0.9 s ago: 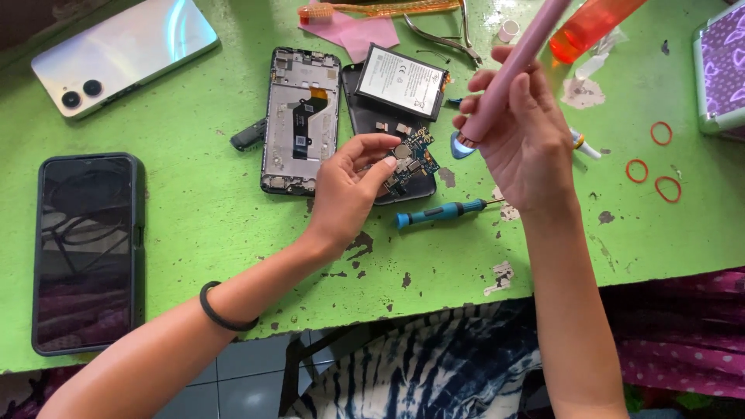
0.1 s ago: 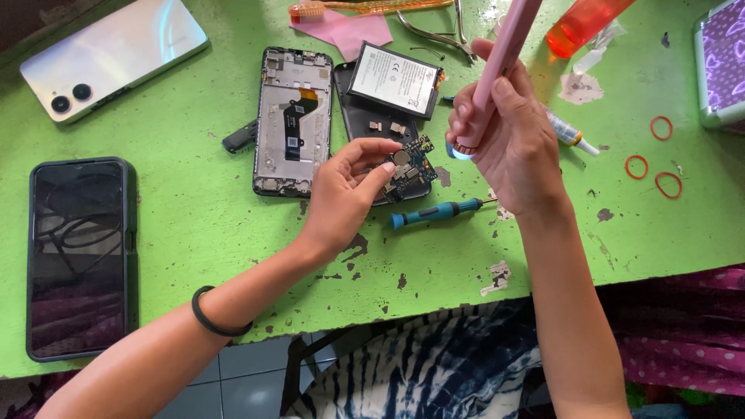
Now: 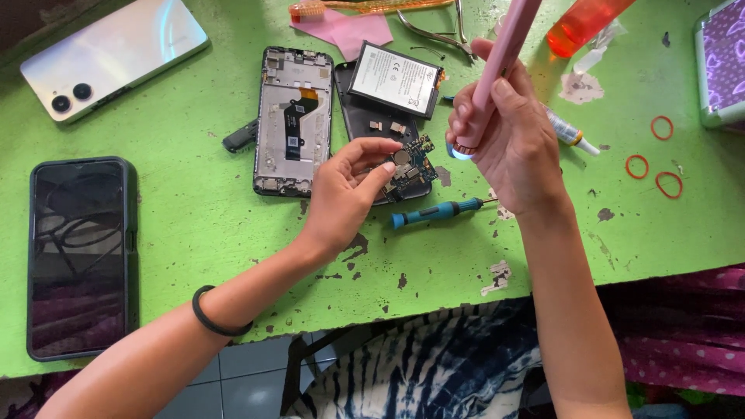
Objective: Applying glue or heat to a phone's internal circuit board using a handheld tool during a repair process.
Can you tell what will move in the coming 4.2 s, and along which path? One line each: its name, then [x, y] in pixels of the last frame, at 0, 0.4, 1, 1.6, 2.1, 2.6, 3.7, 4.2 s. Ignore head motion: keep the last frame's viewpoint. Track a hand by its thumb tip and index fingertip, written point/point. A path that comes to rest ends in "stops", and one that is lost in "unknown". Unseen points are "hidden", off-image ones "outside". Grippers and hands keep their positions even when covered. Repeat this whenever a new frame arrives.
pink handheld pen-shaped tool: [497, 72] [502, 74] [505, 58] [479, 67] [435, 58] [362, 50] stops
phone circuit board: [409, 164] [409, 164] [407, 164] [402, 157] [399, 146] [396, 149] [394, 146] [376, 147]
small pink wipe sheet: [362, 34] [362, 34] [362, 34] [362, 34] [362, 34] [362, 34] [352, 30] [410, 122]
left hand: [395, 168]/[399, 147] [395, 169]/[399, 147] [393, 168]/[397, 146] [388, 164]/[389, 134] [381, 156]/[379, 126] [382, 161]/[378, 130] [381, 161]/[377, 135] [374, 157]/[358, 121]
right hand: [496, 83]/[474, 44] [504, 77]/[480, 76] [493, 83]/[499, 71] [470, 116]/[495, 91] [440, 108]/[442, 92] [318, 39]/[345, 34] [363, 25]/[361, 25] [408, 106]/[412, 91]

